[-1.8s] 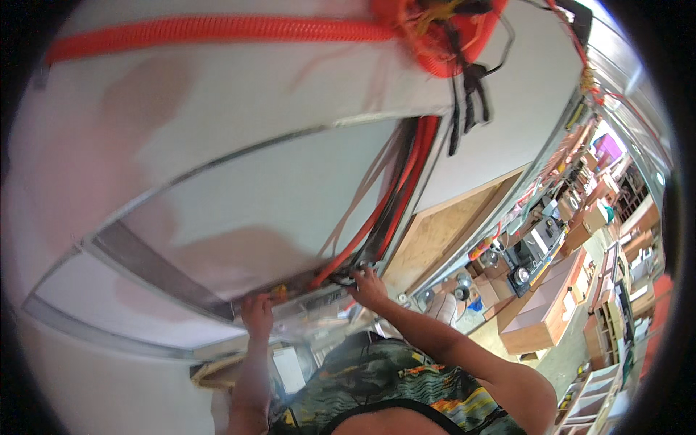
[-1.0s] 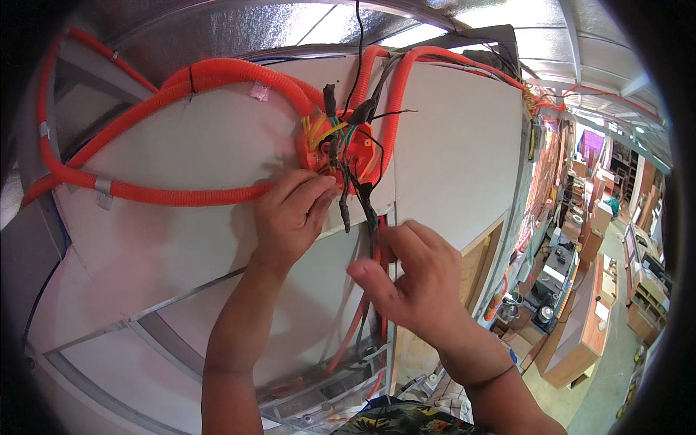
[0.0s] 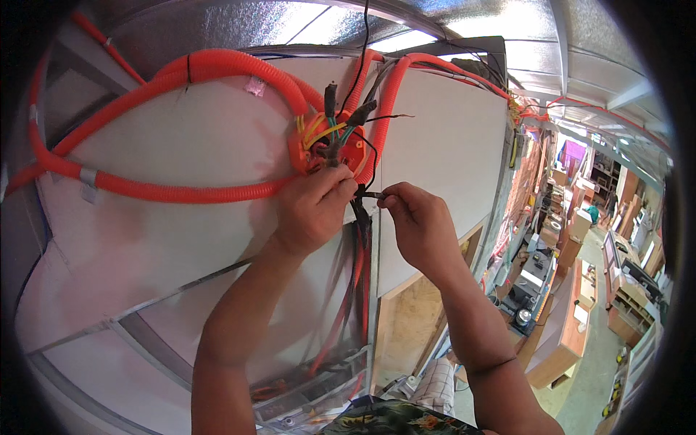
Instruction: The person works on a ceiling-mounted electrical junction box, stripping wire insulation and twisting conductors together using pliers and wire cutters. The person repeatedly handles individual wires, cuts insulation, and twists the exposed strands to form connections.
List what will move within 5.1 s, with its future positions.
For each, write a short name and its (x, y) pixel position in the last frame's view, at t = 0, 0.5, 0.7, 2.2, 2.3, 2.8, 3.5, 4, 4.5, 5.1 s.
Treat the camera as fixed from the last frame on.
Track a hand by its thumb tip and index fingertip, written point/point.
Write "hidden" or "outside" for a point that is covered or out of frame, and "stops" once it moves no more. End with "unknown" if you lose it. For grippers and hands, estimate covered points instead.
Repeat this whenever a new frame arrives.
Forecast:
black spliced wire with copper tip: (368, 195) (353, 214) (356, 219) (372, 189) (372, 189) (373, 190) (372, 193) (372, 190) stops
strip of black electrical tape: (376, 196) (362, 223) (363, 225) (387, 191) (387, 191) (387, 191) (385, 194) (384, 189) stops
left hand: (347, 188)/(353, 182) (333, 199)/(346, 199) (334, 200)/(345, 200) (353, 191)/(351, 187) (355, 192)/(352, 188) (354, 195)/(355, 187) stops
right hand: (389, 196)/(386, 197) (367, 233)/(373, 217) (366, 241)/(372, 218) (379, 191)/(374, 196) (380, 191)/(374, 197) (381, 197)/(379, 200) (379, 195)/(375, 192) (377, 195)/(376, 190) (373, 193)/(372, 186) (378, 190)/(373, 187)

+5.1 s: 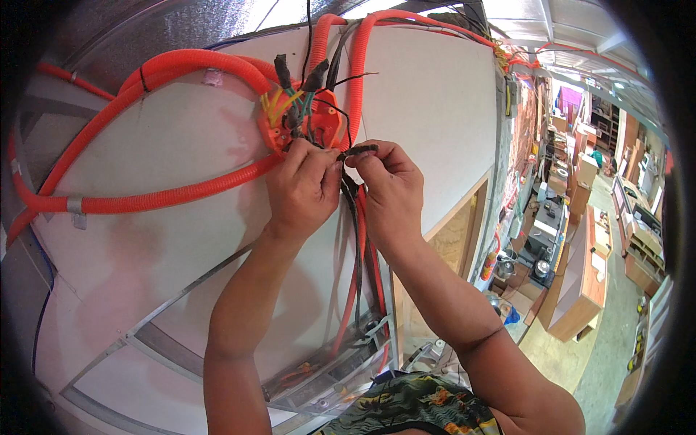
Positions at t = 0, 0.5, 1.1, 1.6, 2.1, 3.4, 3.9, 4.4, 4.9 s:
black spliced wire with copper tip: (350, 152) (355, 153) (347, 162) (339, 185) (300, 189) (265, 187) (265, 180) (274, 182) (287, 184)
strip of black electrical tape: (363, 149) (370, 150) (363, 164) (349, 192) (306, 200) (264, 196) (264, 188) (274, 190) (291, 193)
left hand: (334, 160)/(335, 151) (334, 161)/(336, 151) (334, 161)/(333, 157) (318, 176)/(328, 172) (292, 175)/(302, 165) (274, 176)/(277, 167) (274, 169)/(276, 161) (273, 170)/(284, 161) (283, 171)/(292, 163)
right hand: (359, 154)/(354, 152) (364, 157)/(365, 160) (358, 168)/(359, 165) (369, 185)/(367, 177) (403, 192)/(396, 188) (463, 237)/(457, 236) (395, 218)/(390, 205) (373, 185)/(354, 144) (367, 200)/(344, 169)

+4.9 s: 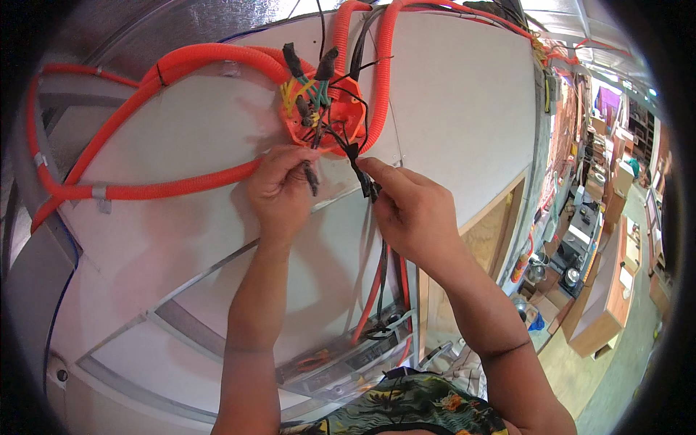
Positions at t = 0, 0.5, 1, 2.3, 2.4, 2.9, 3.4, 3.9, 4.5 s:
black spliced wire with copper tip: (310, 174) (346, 181) (341, 156) (381, 167) (379, 171) (379, 164) (375, 161) (392, 164) (391, 171)
strip of black electrical tape: (313, 183) (356, 191) (350, 161) (410, 201) (403, 212) (393, 208) (428, 233) (435, 189) (421, 223)
left hand: (307, 160)/(314, 153) (329, 167)/(337, 159) (330, 154)/(334, 145) (361, 158)/(362, 155) (360, 158)/(360, 155) (359, 157)/(359, 152) (359, 155)/(363, 152) (370, 158)/(372, 153) (363, 162)/(368, 157)
right hand: (390, 194)/(367, 161) (378, 190)/(366, 178) (343, 178)/(352, 144) (431, 223)/(434, 226) (426, 230)/(429, 234) (422, 232)/(439, 239) (483, 337)/(492, 339) (605, 300)/(598, 305) (427, 222)/(412, 208)

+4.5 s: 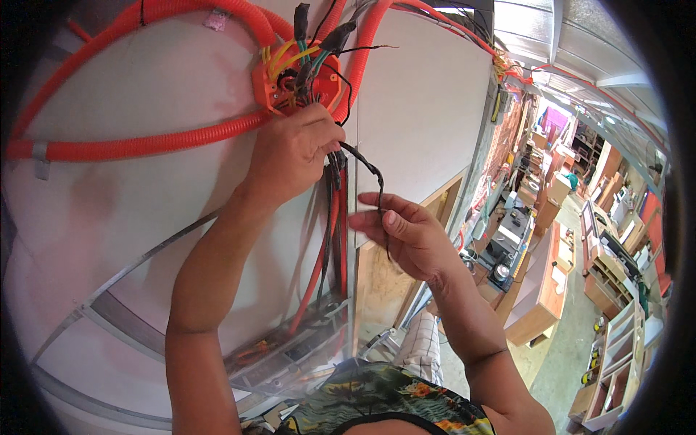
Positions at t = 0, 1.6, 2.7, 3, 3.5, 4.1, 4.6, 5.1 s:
black spliced wire with copper tip: (355, 152) (351, 151) (351, 159) (354, 149) (349, 141) (348, 132) stops
strip of black electrical tape: (382, 207) (376, 173) (395, 210) (404, 201) (491, 289) (388, 333) (362, 328) (354, 350)
left hand: (326, 141)/(333, 135) (330, 140)/(335, 132) (321, 138)/(336, 134) (322, 129)/(338, 126) (327, 127)/(344, 115) (356, 311)/(354, 290) (358, 328)/(362, 316) (314, 364)/(317, 365)
right hand: (391, 205)/(371, 192) (475, 238)/(490, 226) (425, 254)/(431, 263) (432, 272)/(439, 270) (503, 300)/(506, 302) (404, 328)/(405, 324) (352, 330)/(348, 325) (388, 321)/(395, 324)

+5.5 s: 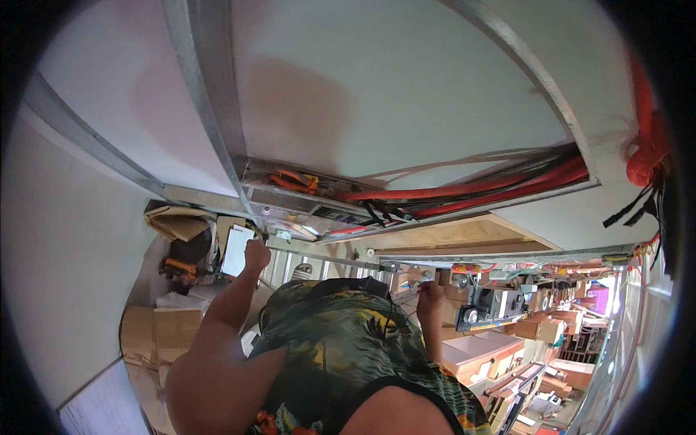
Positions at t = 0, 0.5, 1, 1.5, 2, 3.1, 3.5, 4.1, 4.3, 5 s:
orange and grey handled pliers: (295, 181) (295, 181) (305, 183) (304, 173) (362, 206) (565, 303) (585, 305) (635, 242) (647, 234) (654, 229)
left hand: (264, 249)/(263, 249) (279, 216)/(282, 211) (296, 179)/(297, 173) (287, 164)/(285, 158) (341, 202)/(344, 198) (625, 194)/(646, 201) (638, 195)/(656, 209) unknown
right hand: (423, 289)/(421, 287) (421, 288)/(419, 284) (410, 291)/(410, 290) (401, 280)/(401, 279) (384, 267)/(391, 249) (523, 301)/(532, 297) (547, 297)/(567, 285) (604, 258)/(621, 249) (617, 251)/(635, 245) (627, 248)/(642, 244)

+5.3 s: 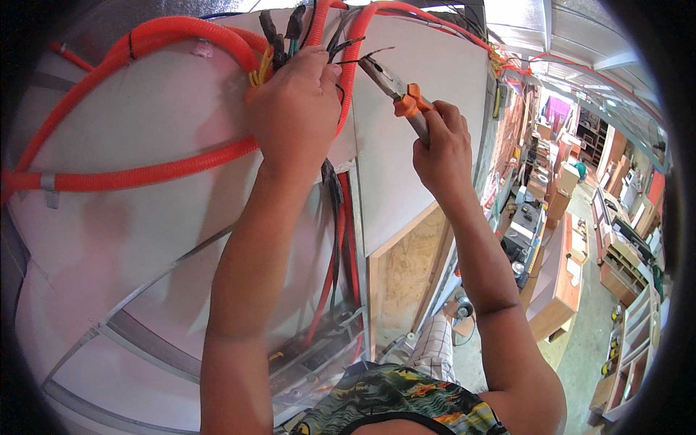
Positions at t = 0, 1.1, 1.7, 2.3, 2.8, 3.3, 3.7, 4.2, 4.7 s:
black spliced wire with copper tip: (341, 46) (355, 54) (362, 60) (366, 67) (367, 67) (367, 71) (366, 72) stops
orange and grey handled pliers: (406, 100) (401, 102) (455, 115) (472, 95) (467, 90) (469, 89) (467, 86) (442, 98) (426, 127)
thin black wire with stripped end: (363, 58) (365, 54) (369, 60) (373, 70) (370, 72) (369, 72) (370, 74) (364, 80) (365, 76)
left hand: (331, 66)/(323, 54) (329, 64)/(331, 65) (337, 72)/(331, 69) (341, 75)/(337, 73) (338, 75)/(338, 77) (340, 75)/(338, 77) (343, 80)/(341, 66) (336, 78)/(338, 67) (343, 76)/(341, 65)
right hand: (424, 137)/(420, 116) (421, 141)/(415, 117) (472, 156)/(465, 125) (512, 124)/(503, 107) (508, 116)/(501, 105) (505, 114)/(498, 102) (502, 107)/(490, 93) (477, 121)/(454, 103) (458, 178)/(451, 169)

